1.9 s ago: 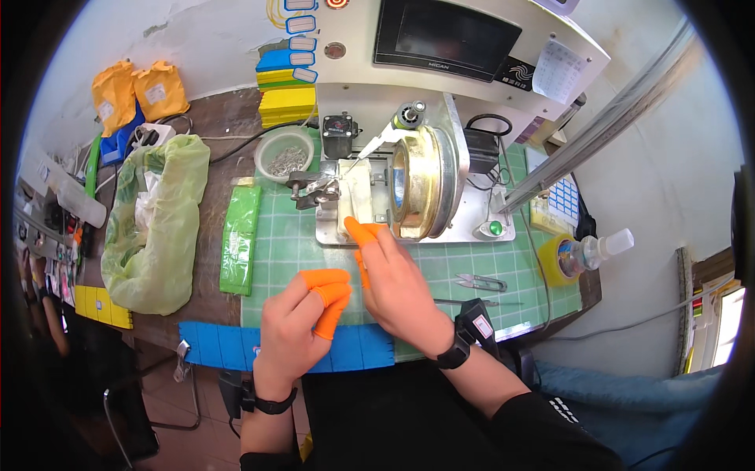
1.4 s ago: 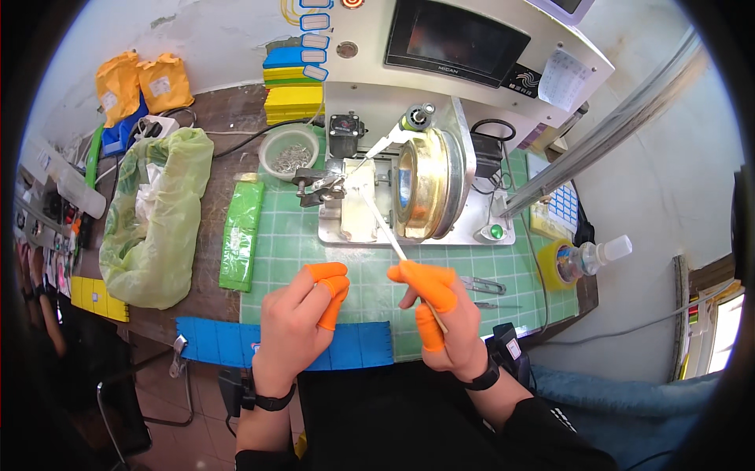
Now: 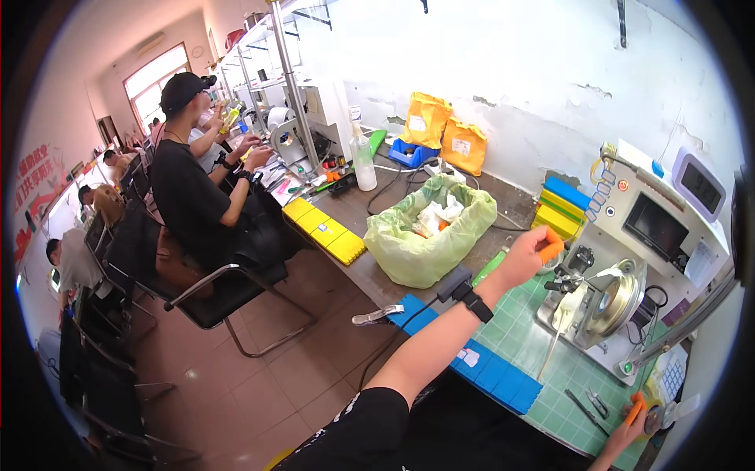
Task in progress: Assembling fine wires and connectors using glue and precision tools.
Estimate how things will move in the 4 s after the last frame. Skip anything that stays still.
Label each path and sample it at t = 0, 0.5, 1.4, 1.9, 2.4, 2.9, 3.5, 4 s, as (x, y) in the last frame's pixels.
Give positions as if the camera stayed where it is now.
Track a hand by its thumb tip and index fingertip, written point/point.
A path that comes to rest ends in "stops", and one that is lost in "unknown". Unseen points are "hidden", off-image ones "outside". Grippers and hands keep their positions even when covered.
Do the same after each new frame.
right hand: (639, 406)/(643, 393) (642, 401)/(639, 396) (639, 405)/(632, 404) (636, 405)/(626, 408) stops

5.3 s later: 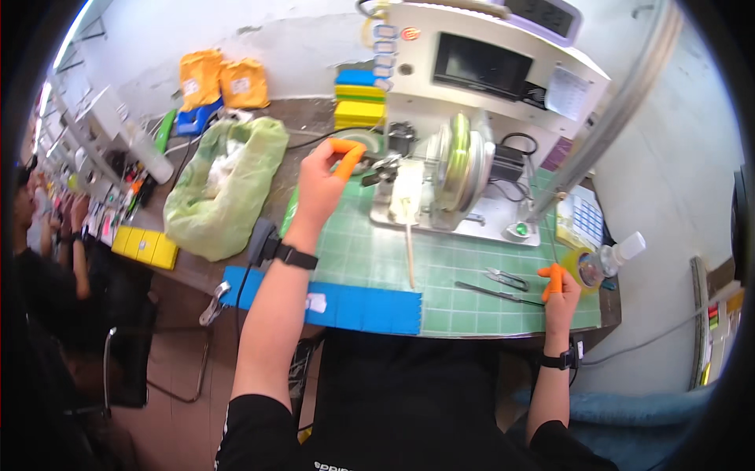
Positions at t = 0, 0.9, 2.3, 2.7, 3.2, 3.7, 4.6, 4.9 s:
small metal thread snips: (507, 279) (507, 279) (512, 280) (520, 276) (428, 244) (420, 182) (467, 305) (501, 289)
left hand: (363, 153)/(363, 151) (380, 153)/(378, 150) (380, 164)/(384, 145) (390, 159)/(396, 152) (403, 160)/(403, 162) (402, 163)/(402, 162) (407, 152)/(409, 148) (321, 184)/(322, 177)
right hand: (556, 269)/(543, 275) (565, 267)/(553, 272) (522, 292)/(516, 275) (516, 286)/(517, 276) (433, 235)/(399, 266) (437, 191)/(413, 192) (461, 288)/(439, 314) (495, 295)/(490, 288)

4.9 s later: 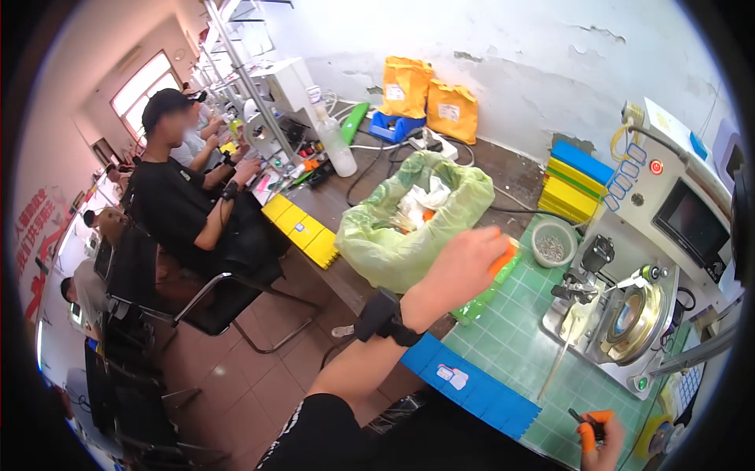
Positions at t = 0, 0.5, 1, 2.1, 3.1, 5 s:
small metal thread snips: (593, 425) (613, 415) hidden (607, 418) stops
left hand: (506, 263)/(510, 257) (474, 278)/(480, 271) (560, 284)/(577, 262) (577, 306)/(595, 287) (600, 299)/(598, 286) (595, 314)/(599, 303)
right hand: (585, 428)/(586, 419) (615, 416)/(615, 406) (567, 379)/(578, 349) (605, 297)/(599, 292) (604, 299)/(604, 288) unknown

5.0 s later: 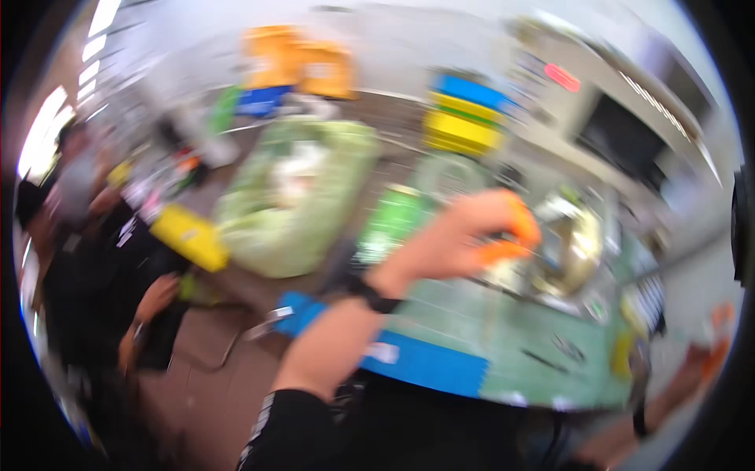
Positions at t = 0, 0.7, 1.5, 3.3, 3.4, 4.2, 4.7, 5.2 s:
white glue bottle with blue needle tip: (720, 327) (630, 226) (622, 226) hidden hidden hidden hidden hidden
left hand: (520, 254)/(523, 242) (503, 255)/(510, 248) (510, 259)/(511, 250) (520, 253)/(518, 243) (522, 253)/(520, 243) (529, 257)/(527, 246) (505, 250)/(508, 241) (516, 253)/(517, 239)

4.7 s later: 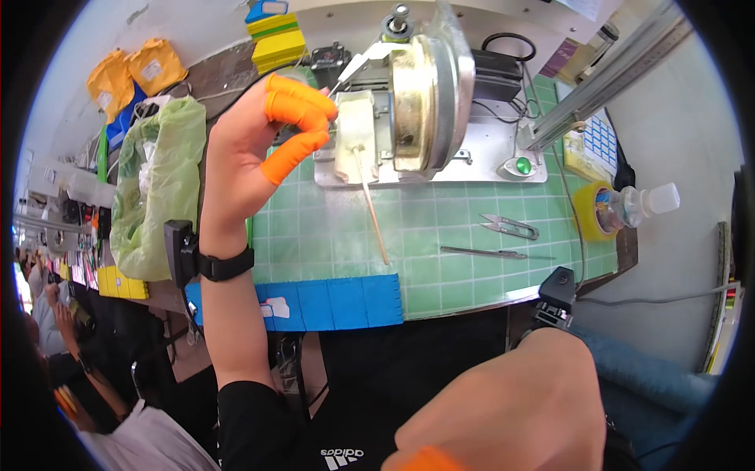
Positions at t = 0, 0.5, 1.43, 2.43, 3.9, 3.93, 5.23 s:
left hand: (324, 142)/(319, 130) (340, 139)/(329, 122) (416, 226)/(424, 118) (468, 95)/(533, 90) (303, 133)/(302, 122) (321, 129)/(319, 117) (387, 162)/(474, 225)
right hand: outside/(477, 469) (435, 445)/(381, 440) (525, 272)/(527, 262) (636, 265)/(616, 248) unknown

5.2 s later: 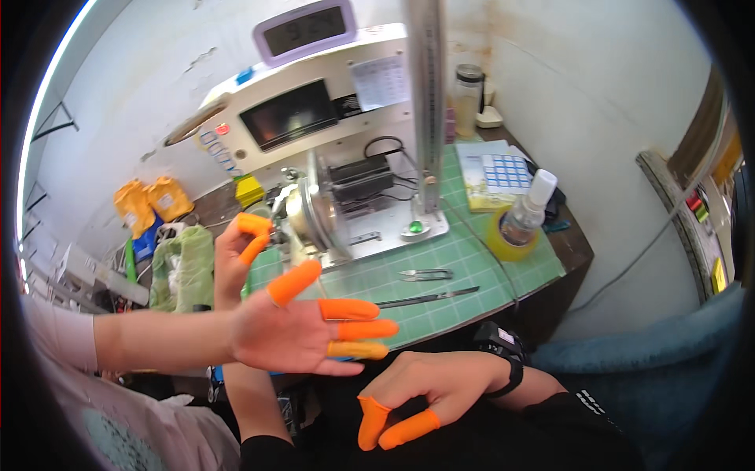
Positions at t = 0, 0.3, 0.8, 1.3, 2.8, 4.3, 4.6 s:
long dark metal tweezers: (428, 297) (428, 297) (428, 297) (428, 297) (428, 297) (441, 292) (370, 234)
left hand: (265, 255)/(325, 275) (353, 260)/(417, 306) (400, 247)/(455, 291) (438, 260)/(475, 294) (275, 234)/(271, 229) (277, 247)/(272, 240) (269, 248)/(262, 243)
right hand: (391, 453)/(367, 451) (404, 453)/(384, 450) (443, 422)/(427, 423) (478, 411)/(457, 404) (373, 432)/(361, 426) (459, 313)/(450, 298) (357, 233)/(368, 177)

